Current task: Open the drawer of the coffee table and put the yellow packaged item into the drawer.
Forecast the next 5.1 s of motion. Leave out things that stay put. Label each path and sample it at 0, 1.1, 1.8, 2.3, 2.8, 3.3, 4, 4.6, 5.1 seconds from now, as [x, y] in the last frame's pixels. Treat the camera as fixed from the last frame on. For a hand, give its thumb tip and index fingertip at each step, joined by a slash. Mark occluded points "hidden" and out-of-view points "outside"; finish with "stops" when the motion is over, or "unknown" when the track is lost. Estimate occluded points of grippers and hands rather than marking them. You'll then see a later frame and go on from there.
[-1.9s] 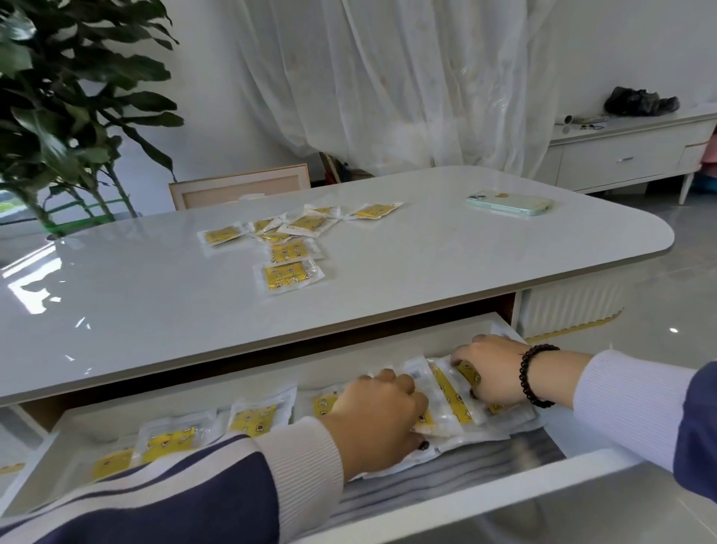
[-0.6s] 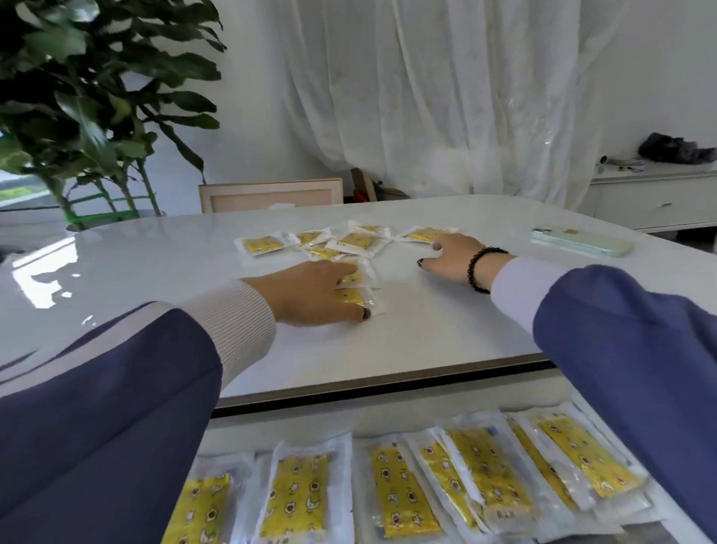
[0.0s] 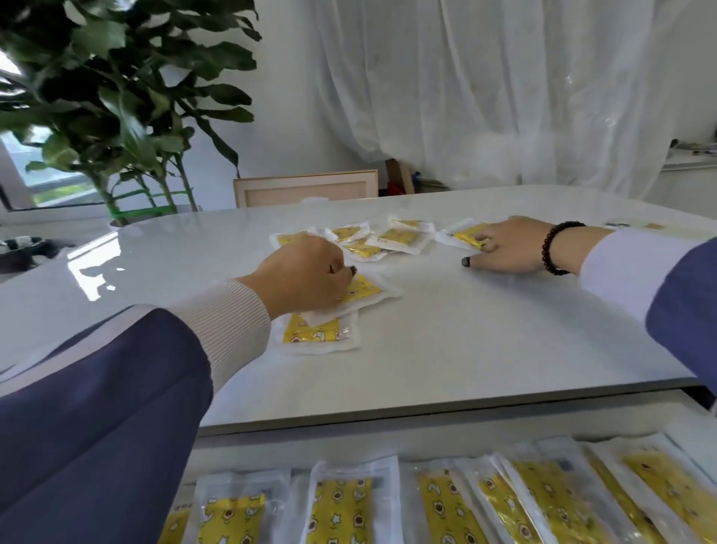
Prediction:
bunch of yellow packets: [342, 303] [324, 325] [316, 325] [284, 336] [310, 326] [345, 317] [309, 328] [229, 306] [219, 312]
bunch of yellow packets: [470, 236] [435, 289] [426, 279] [509, 262] [475, 271] [436, 289] [400, 294] [445, 271] [445, 267]
left hand: [350, 264]/[336, 277] [345, 281]/[318, 311] [346, 280]/[336, 279] [271, 274]/[272, 263] [353, 353]/[291, 318] [330, 350]/[331, 304] [290, 360]/[299, 321] [253, 315]/[240, 263] [284, 297]/[194, 218]
right hand: [460, 257]/[478, 249] [462, 287]/[452, 266] [433, 300]/[430, 263] [472, 282]/[522, 275] [498, 285]/[510, 283] [465, 305]/[439, 269] [400, 322]/[392, 290] [398, 291]/[417, 229] [388, 287]/[455, 168]

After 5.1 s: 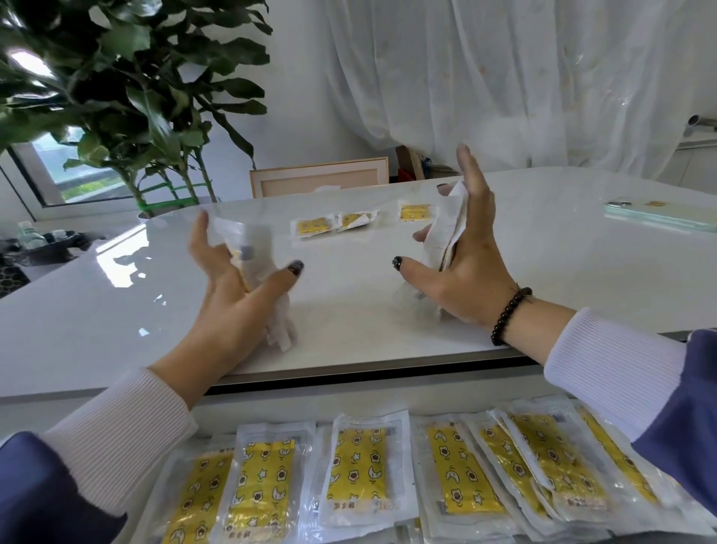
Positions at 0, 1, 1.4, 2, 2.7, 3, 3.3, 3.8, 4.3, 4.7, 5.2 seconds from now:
bunch of yellow packets: [255, 278] [360, 464] [202, 458] [173, 504] [200, 459] stops
bunch of yellow packets: [444, 241] [417, 258] [415, 257] [412, 276] [457, 443] [415, 433] [416, 439] [422, 450] [454, 476] [445, 470] [452, 470]
left hand: [306, 268]/[227, 204] [370, 511]/[383, 416] [242, 459]/[205, 414] [254, 472]/[210, 431] [285, 442]/[281, 414] [292, 442]/[303, 441] [330, 441]/[342, 445] [414, 478]/[411, 437] [406, 440]/[406, 418] [381, 415]/[384, 408] [409, 432]/[413, 410]
right hand: [395, 259]/[452, 153] [401, 271]/[399, 216] [394, 272]/[389, 219] [400, 307]/[371, 252] [446, 474]/[410, 407] [393, 457]/[397, 374] [386, 476]/[399, 368] [412, 497]/[394, 369] [476, 482]/[417, 395] [439, 522]/[411, 409] [458, 532]/[419, 416]

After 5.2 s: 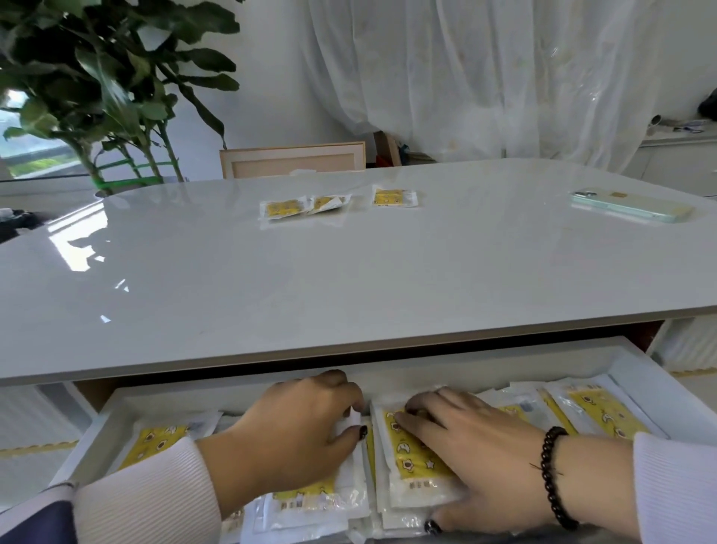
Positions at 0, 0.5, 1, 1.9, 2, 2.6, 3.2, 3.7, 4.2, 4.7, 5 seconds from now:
pair of yellow packets: [305, 206] [305, 206] [305, 206] [304, 202] [307, 201] [341, 229] [323, 231] [320, 271] [297, 296] [307, 292] [270, 258]
single yellow packet: [392, 197] [392, 197] [392, 197] [394, 202] [396, 202] [408, 225] [415, 233] [432, 256] [497, 310] [493, 290] [458, 288]
left hand: [373, 414]/[378, 392] [344, 306]/[358, 300] [312, 257]/[311, 250] [341, 219]/[325, 193] [345, 219]/[327, 196] [322, 214]/[327, 219] [331, 227]/[304, 209] [306, 263]/[301, 270] [276, 267]/[266, 282] [325, 304]/[297, 295] [269, 248]/[246, 260]
right hand: [418, 511]/[384, 398] [357, 362]/[357, 366] [392, 243]/[399, 217] [393, 230]/[405, 209] [394, 229]/[404, 202] [410, 276]/[435, 258] [390, 246]/[401, 230] [417, 278]/[416, 249] [475, 309]/[480, 299] [459, 287]/[476, 247] [463, 269]/[518, 268]

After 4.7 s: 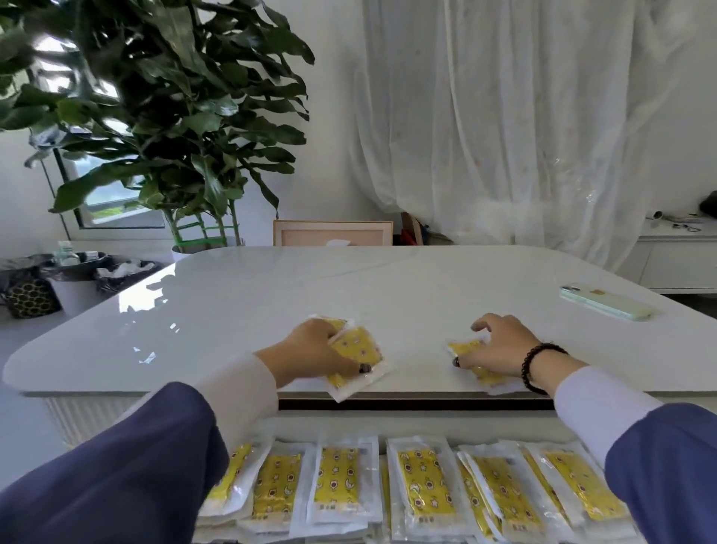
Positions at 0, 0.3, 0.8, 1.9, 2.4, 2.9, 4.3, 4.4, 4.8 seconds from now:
white coffee table drawer: [398, 482] [398, 482] [398, 482] [398, 482] [398, 482] [398, 482] [398, 482] [398, 482] [402, 538]
pair of yellow packets: [351, 353] [323, 324] [333, 340] [512, 472] [483, 468] [479, 468] [505, 476] [505, 475] [503, 498]
single yellow packet: [482, 363] [457, 359] [445, 353] [595, 465] [575, 471] [583, 459] hidden hidden hidden
left hand: [364, 363]/[345, 355] [325, 319]/[308, 325] [339, 343]/[317, 340] [499, 461]/[484, 458] [454, 458]/[458, 466] [465, 469]/[450, 450] [479, 535]/[447, 419] [441, 522]/[413, 409] outside/[286, 433]
right hand: [457, 359]/[472, 330] [460, 346]/[504, 348] [426, 358]/[450, 347] [592, 442]/[608, 438] [575, 461]/[574, 437] [515, 528]/[492, 443] [514, 519]/[494, 448] [526, 520]/[492, 441] outside/[476, 496]

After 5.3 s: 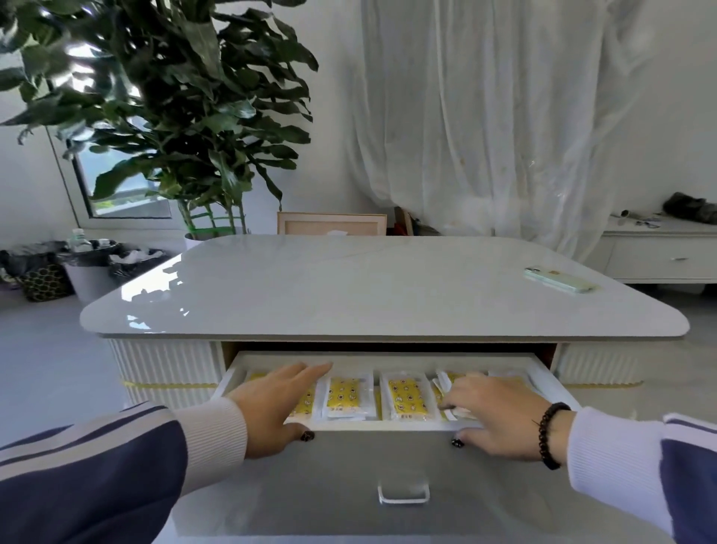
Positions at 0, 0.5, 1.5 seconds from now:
white coffee table drawer: [392, 443] [388, 411] [388, 382]
left hand: [316, 426]/[335, 353] [320, 383]/[330, 322] [323, 360]/[317, 334]
right hand: [444, 425]/[428, 396] [433, 381]/[441, 322] [441, 373]/[448, 345]

